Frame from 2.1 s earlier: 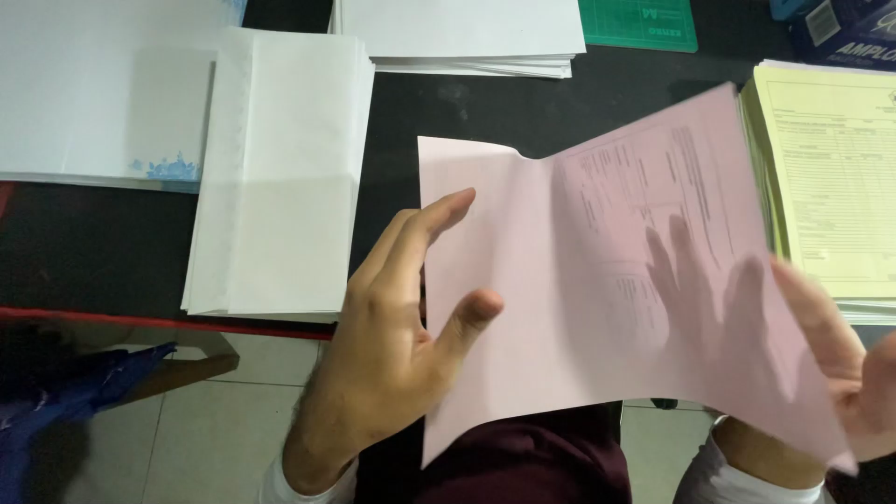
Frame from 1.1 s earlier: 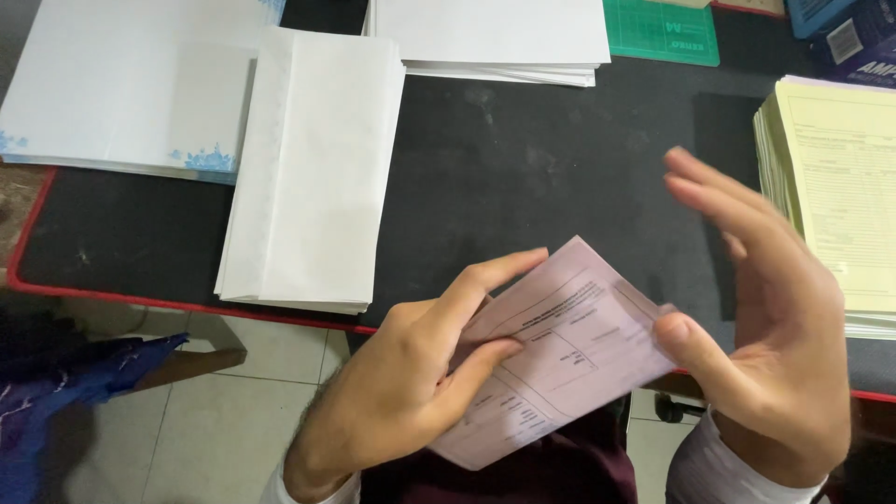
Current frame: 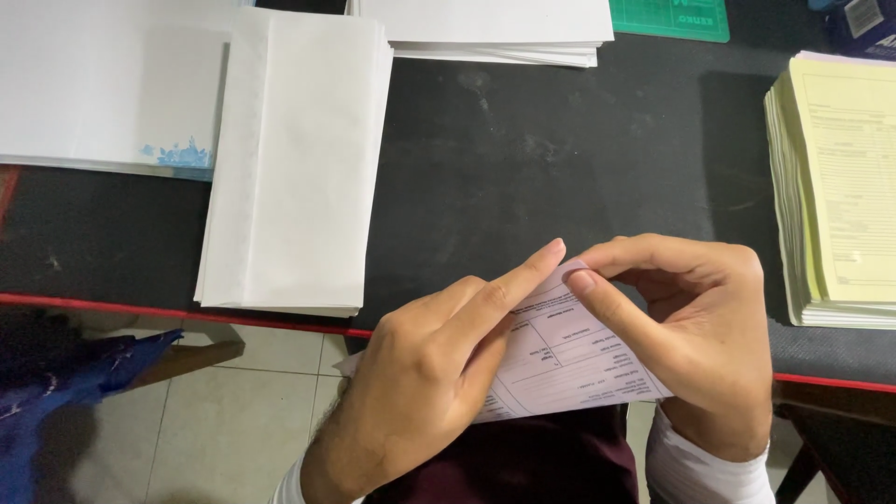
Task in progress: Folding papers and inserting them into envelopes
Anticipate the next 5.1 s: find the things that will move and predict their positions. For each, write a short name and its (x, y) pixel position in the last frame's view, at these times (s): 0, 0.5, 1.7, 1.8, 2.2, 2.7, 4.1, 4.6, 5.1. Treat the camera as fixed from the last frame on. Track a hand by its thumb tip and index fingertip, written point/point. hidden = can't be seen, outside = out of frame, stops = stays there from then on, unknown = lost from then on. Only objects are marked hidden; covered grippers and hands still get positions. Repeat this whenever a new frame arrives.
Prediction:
pink printed paper form: (539, 357) (541, 359) (589, 318) (585, 320) (585, 320) (576, 201) (567, 132) (569, 133) (574, 135)
left hand: (504, 317)/(549, 253) (505, 321)/(553, 252) (474, 309)/(490, 264) (473, 310)/(490, 266) (468, 298)/(506, 257) (498, 136)/(517, 134) (505, 114)/(516, 79) (500, 117)/(521, 78) (496, 115)/(521, 82)
right hand: (566, 274)/(567, 271) (568, 271)/(568, 272) (749, 203)/(741, 216) (750, 202)/(742, 211) (733, 208)/(746, 194) (693, 116)/(674, 111) (660, 129)/(641, 88) (654, 140)/(650, 84) (647, 183)/(654, 87)

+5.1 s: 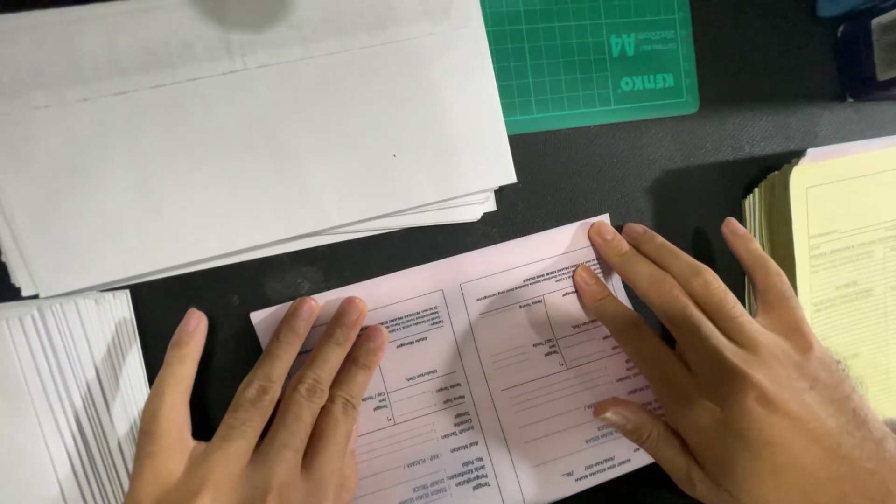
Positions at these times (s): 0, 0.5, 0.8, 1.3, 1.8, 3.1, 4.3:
pink printed paper form: (476, 385) (478, 396) (480, 391) (472, 407) (482, 395) (478, 382) (470, 387)
left hand: (346, 384)/(377, 316) (396, 426)/(426, 351) (401, 464)/(434, 365) outside/(428, 383) outside/(436, 386) outside/(422, 375) outside/(412, 379)
right hand: (595, 412)/(582, 274) (591, 413)/(582, 277) (563, 418)/(590, 280) (464, 459)/(654, 410) outside/(648, 384) outside/(586, 265) outside/(616, 289)

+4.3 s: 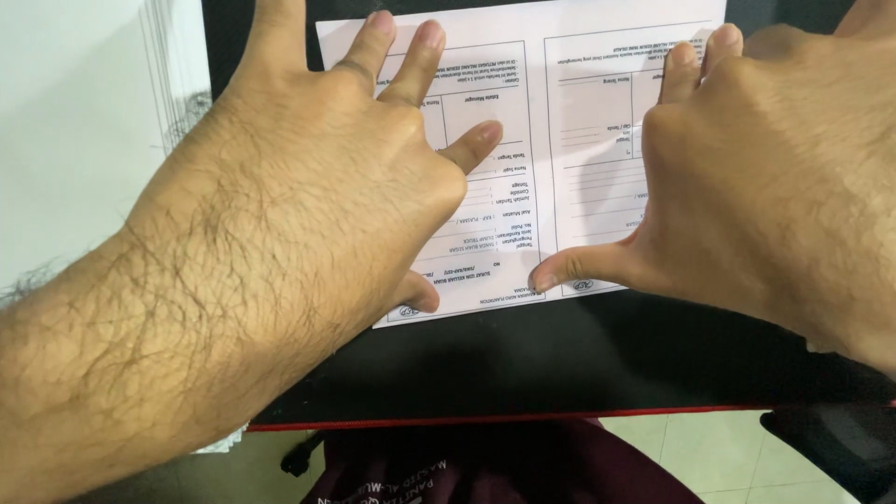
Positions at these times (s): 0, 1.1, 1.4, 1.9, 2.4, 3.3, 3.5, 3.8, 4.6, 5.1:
pink printed paper form: (539, 157) (535, 160) (535, 167) (536, 158) (532, 158) (528, 154) (531, 152) (532, 142) (531, 144) (521, 145)
left hand: (428, 307)/(486, 129) (457, 269)/(476, 253) (401, 243)/(499, 208) (490, 261)/(563, 151) (469, 319)/(557, 153) (468, 329)/(554, 143) (466, 329)/(557, 144) (473, 321)/(565, 117) (408, 356)/(509, 91) (387, 312)/(478, 126)
right hand: (536, 296)/(718, 77) (522, 290)/(720, 97) (510, 279)/(633, 94) (531, 254)/(714, 50) (541, 311)/(688, 37) (591, 305)/(652, 79) (548, 292)/(538, 70) (549, 270)/(536, 61) (543, 303)/(524, 62) (432, 312)/(488, 106)

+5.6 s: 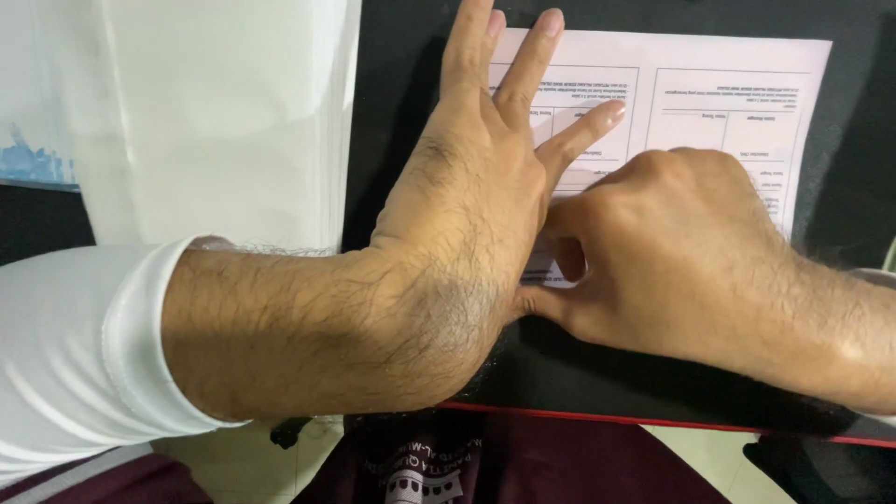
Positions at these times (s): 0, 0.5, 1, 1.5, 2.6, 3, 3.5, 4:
pink printed paper form: (627, 161) (636, 178) (636, 181) (634, 191) (671, 159) (704, 113) (701, 109) (682, 105)
left hand: (507, 315)/(611, 107) (470, 352)/(623, 106) (463, 362)/(633, 111) (459, 363)/(616, 118) (662, 19)/(669, 93) (662, 239)/(693, 192) (647, 282)/(761, 207) (648, 284)/(735, 210)
right hand: (505, 299)/(578, 275) (656, 313)/(743, 304) (749, 311)/(846, 296) (743, 189)/(816, 62) (855, 173)/(832, 133) (819, 195)/(826, 147) (796, 243)/(799, 132) (776, 273)/(780, 135)

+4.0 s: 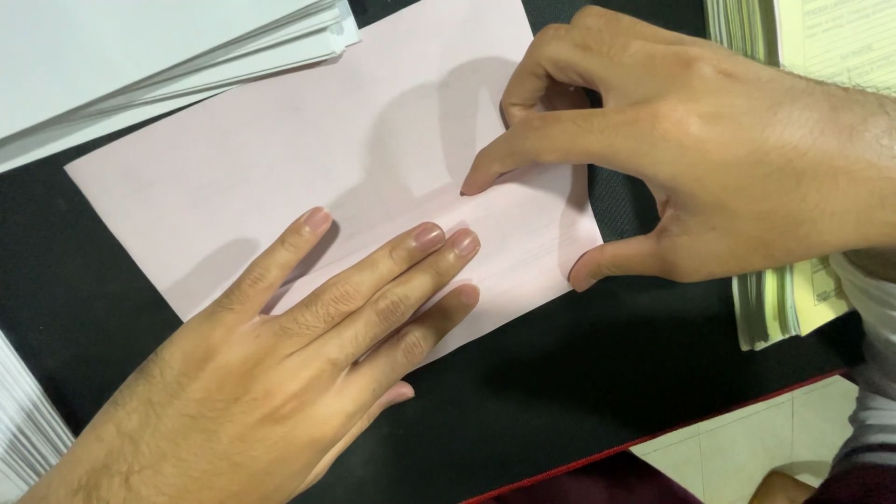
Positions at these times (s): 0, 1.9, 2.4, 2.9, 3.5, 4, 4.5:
pink printed paper form: (364, 196) (413, 182) (393, 180) (418, 195) (422, 207) (414, 202) (369, 201)
left hand: (414, 395)/(467, 283) (386, 347)/(452, 291) (341, 361)/(443, 286) (372, 362)/(434, 304) (364, 342)/(378, 354) (343, 369)/(349, 348) (344, 315)/(301, 312)
right hand: (576, 301)/(484, 178) (605, 282)/(500, 183) (578, 217)/(442, 203) (579, 225)/(435, 226) (588, 286)/(469, 218) (598, 260)/(455, 207) (568, 250)/(527, 141)

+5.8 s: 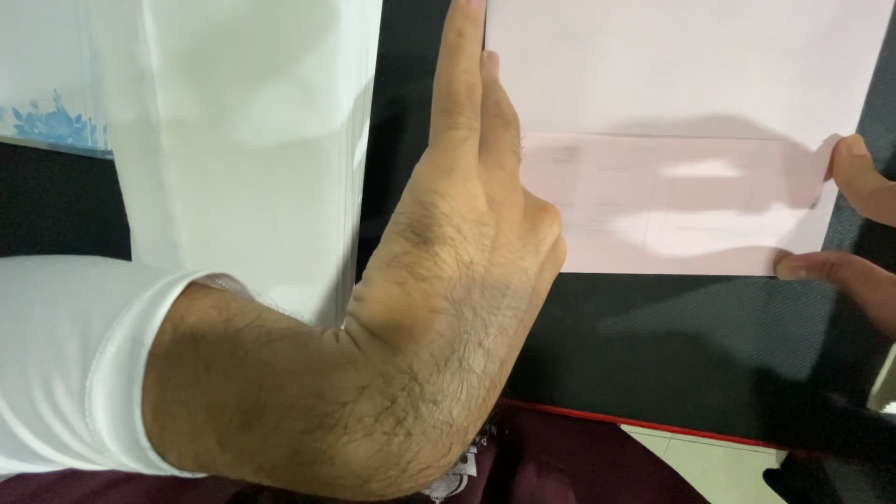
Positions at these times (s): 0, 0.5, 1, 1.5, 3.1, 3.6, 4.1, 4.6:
pink printed paper form: (679, 112) (651, 126) (642, 136) (646, 136) outside (686, 227) (696, 163) (705, 140)
left hand: (434, 290)/(408, 228) (456, 333)/(470, 210) (416, 211)/(412, 201) (390, 182)/(454, 132) (593, 95)/outside (623, 270)/(572, 297) (777, 285)/(826, 227) (769, 204)/(784, 166)
right hand: (784, 259)/(830, 150) (548, 281)/(501, 151) (685, 278)/(686, 148) (785, 281)/(827, 142) unknown

